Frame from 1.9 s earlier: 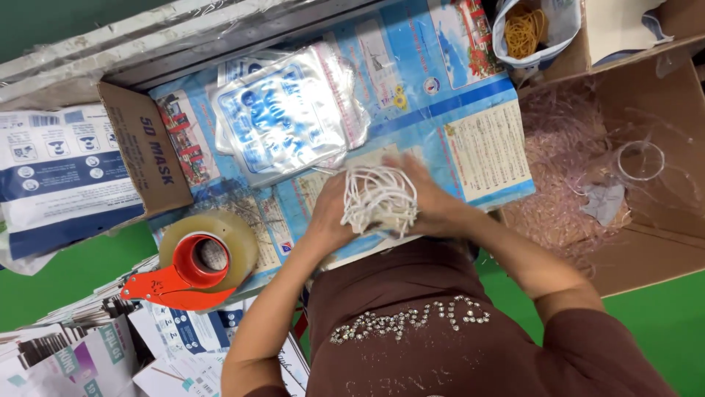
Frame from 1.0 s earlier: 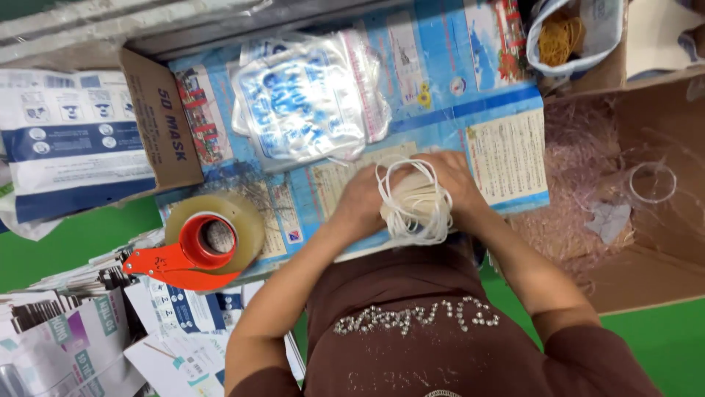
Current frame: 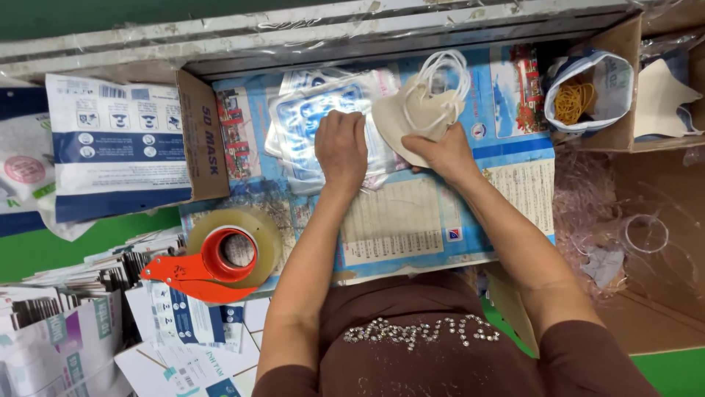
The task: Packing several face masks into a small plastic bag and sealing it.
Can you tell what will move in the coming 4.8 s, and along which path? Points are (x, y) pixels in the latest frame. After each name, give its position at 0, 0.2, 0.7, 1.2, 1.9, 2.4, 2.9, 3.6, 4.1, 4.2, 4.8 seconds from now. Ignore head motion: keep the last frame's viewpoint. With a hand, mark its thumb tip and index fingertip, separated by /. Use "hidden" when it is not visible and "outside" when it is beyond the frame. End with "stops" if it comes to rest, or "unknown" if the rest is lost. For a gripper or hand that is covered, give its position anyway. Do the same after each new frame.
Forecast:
stack of cream face masks: (416, 119) (421, 137) (444, 205) (429, 228) (453, 253) (445, 239) (482, 280) (481, 229) outside stops
clear plastic bag: (326, 127) (331, 131) (382, 214) (418, 221) (439, 238) (435, 229) (468, 275) (473, 224) outside stops
stack of cream face masks: hidden hidden hidden hidden hidden hidden hidden hidden hidden outside (392, 187)
left hand: (362, 122)/(359, 118) (364, 140)/(364, 134) (408, 223)/(394, 189) (425, 212)/(415, 197) (428, 221)/(422, 171) (411, 207)/(417, 184) (417, 231)/(431, 214) (378, 223)/(383, 214) (345, 178)/(348, 166) (347, 186)/(349, 176) (387, 166)/(377, 125)
right hand: (404, 142)/(408, 130) (411, 158)/(413, 140) (411, 224)/(410, 190) (430, 214)/(430, 203) (435, 187)/(434, 166) (622, 237)/(618, 235) (478, 233)/(471, 222) (499, 164)/(506, 147) unknown

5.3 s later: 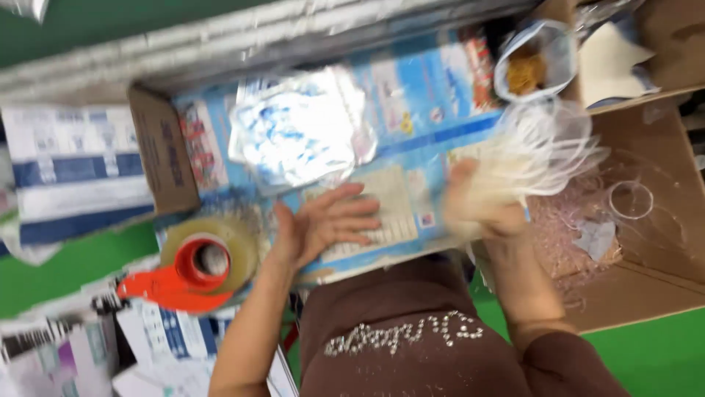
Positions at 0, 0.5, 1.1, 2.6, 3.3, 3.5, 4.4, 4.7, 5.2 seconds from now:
stack of cream face masks: (507, 176) (372, 209) (374, 215) (353, 164) (379, 204) (362, 207) (358, 226) (334, 257) (353, 231)
clear plastic bag: (303, 127) (303, 127) (303, 127) (310, 191) (400, 224) (388, 221) (367, 217) (353, 243) (365, 220)
left hand: (327, 229)/(357, 182) (381, 237)/(378, 206) (386, 249)/(388, 229) (349, 192)/(339, 162) (389, 235)/(380, 203) (396, 235)/(379, 213) (373, 230)/(358, 206) (387, 242)/(373, 179) (372, 222)/(363, 177)
right hand: (418, 226)/(411, 185) (388, 222)/(387, 187) (400, 231)/(391, 197) (380, 191)/(377, 167) (415, 232)/(399, 206) (396, 231)/(392, 211) (468, 165)/(471, 165) (385, 203)/(383, 185) (518, 130)/(521, 125)

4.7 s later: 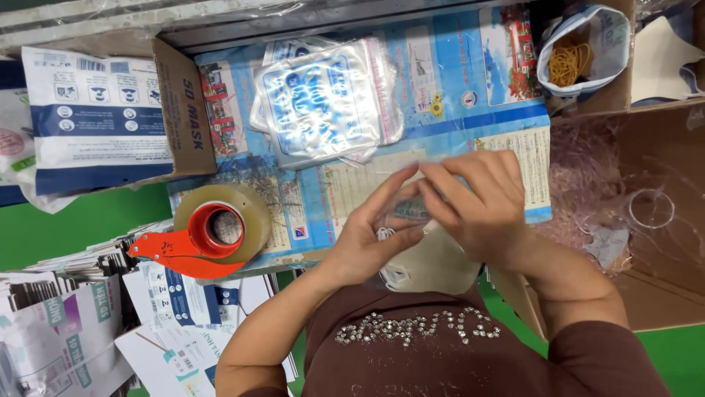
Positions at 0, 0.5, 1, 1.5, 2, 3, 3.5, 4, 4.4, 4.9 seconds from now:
stack of cream face masks: (430, 256) (426, 224) (493, 221) (507, 251) (522, 219) outside outside outside outside hidden
clear plastic bag: (421, 237) (418, 211) (473, 212) (482, 256) (501, 216) outside outside outside outside hidden
stack of cream face masks: hidden hidden hidden hidden hidden hidden hidden hidden outside (440, 141)
left hand: (419, 234)/(412, 166) (402, 211)/(396, 163) (412, 199)/(430, 182) (382, 232)/(396, 236) (394, 216)/(392, 209) (454, 169)/(458, 157) (456, 171)/(462, 155) (454, 174)/(459, 163) (454, 176)/(458, 165) (409, 164)/(403, 143)
right hand: (425, 193)/(428, 175) (576, 130)/(581, 125) (557, 207)/(559, 194) (485, 221)/(480, 217) (487, 189)/(495, 172) (467, 149)/(468, 140) (472, 147)/(474, 135) outside outside (450, 179)/(457, 123)

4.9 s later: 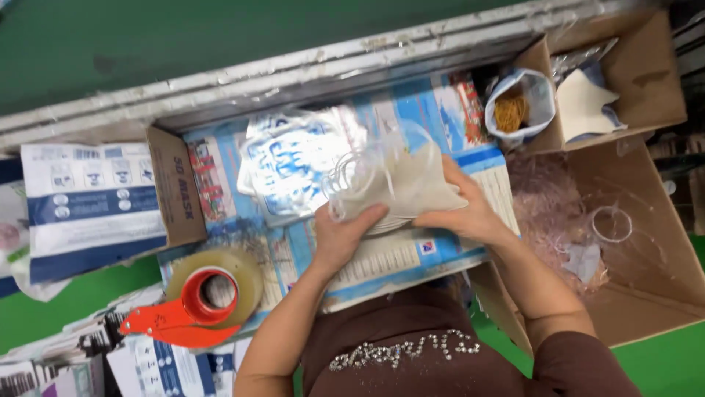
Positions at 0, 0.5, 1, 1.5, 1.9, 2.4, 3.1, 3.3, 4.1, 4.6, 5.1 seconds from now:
stack of cream face masks: (399, 187) (436, 249) (380, 237) (397, 264) (395, 140) (366, 148) (395, 241) (385, 226) (382, 238) (388, 259) (396, 253)
clear plastic bag: (303, 158) (303, 158) (303, 158) (303, 158) (295, 154) (283, 148) (388, 250) (388, 239) (381, 227) (387, 246) (391, 240)
left hand: (380, 209)/(372, 191) (326, 251)/(374, 238) (388, 255)/(385, 224) (392, 268)/(397, 242) (330, 176)/(321, 163) (317, 161)/(313, 152) (398, 254)/(387, 234) (394, 261)/(388, 215) (372, 234)/(365, 231) (381, 241)/(368, 194) (378, 239)/(368, 195)
right hand: (417, 218)/(415, 169) (425, 258)/(406, 218) (390, 246)/(387, 210) (390, 249)/(383, 218) (380, 175)/(383, 158) (366, 172)/(367, 148) (384, 260)/(375, 234) (383, 258)/(373, 240) (433, 204)/(437, 193) (390, 207)/(387, 191) (428, 182)/(429, 168)

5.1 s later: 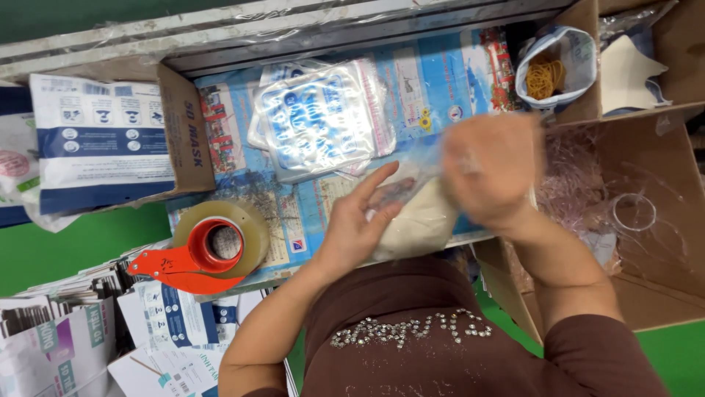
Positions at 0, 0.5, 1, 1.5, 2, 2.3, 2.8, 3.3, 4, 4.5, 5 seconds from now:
stack of cream face masks: (419, 224) (435, 232) (425, 267) (424, 268) (410, 210) outside outside stops
clear plastic bag: (412, 210) (431, 219) (422, 264) (422, 266) (405, 209) outside outside stops
stack of cream face masks: hidden hidden hidden hidden hidden hidden outside outside outside outside (431, 45)
left hand: (398, 208)/(391, 161) (406, 198)/(423, 180) (379, 221)/(396, 206) (360, 235)/(373, 240) (364, 197)/(348, 197) (274, 86)/(251, 57) (438, 191)/(443, 182) (439, 189)/(444, 182) (436, 189)/(441, 182) (442, 190)/(447, 184) (396, 171)/(374, 119)
right hand: (461, 149)/(464, 133) (607, 213)/(617, 201) (471, 227)/(462, 216) (475, 230)/(468, 227) (488, 165)/(493, 145) (458, 172)/(459, 161) (457, 141)/(460, 133) (453, 139)/(457, 131) (406, 32)/outside outside (466, 74)/(459, 37)

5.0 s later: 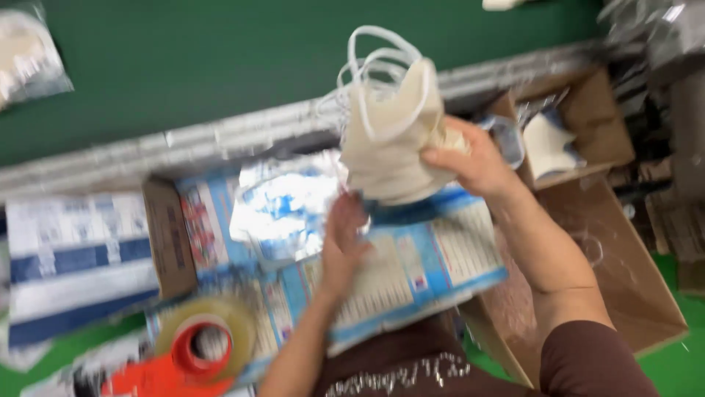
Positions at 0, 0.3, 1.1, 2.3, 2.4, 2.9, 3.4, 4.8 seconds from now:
stack of cream face masks: (394, 138) (382, 238) (385, 275) (410, 304) (413, 310) (374, 179) (386, 212) (390, 270)
clear plastic bag: (292, 207) (292, 207) (292, 207) (292, 207) (292, 207) (290, 208) (299, 219) (389, 264)
left hand: (380, 243)/(353, 198) (379, 255)/(365, 226) (380, 302)/(378, 274) (394, 300)/(396, 265) (395, 300)/(403, 273) (330, 201)/(316, 187) (339, 228)/(338, 221) (386, 272)/(364, 270)
right hand: (427, 158)/(415, 130) (409, 265)/(405, 209) (395, 290)/(394, 250) (395, 284)/(387, 252) (396, 288)/(387, 254) (363, 203)/(360, 188) (376, 227)/(370, 205) (429, 241)/(437, 235)

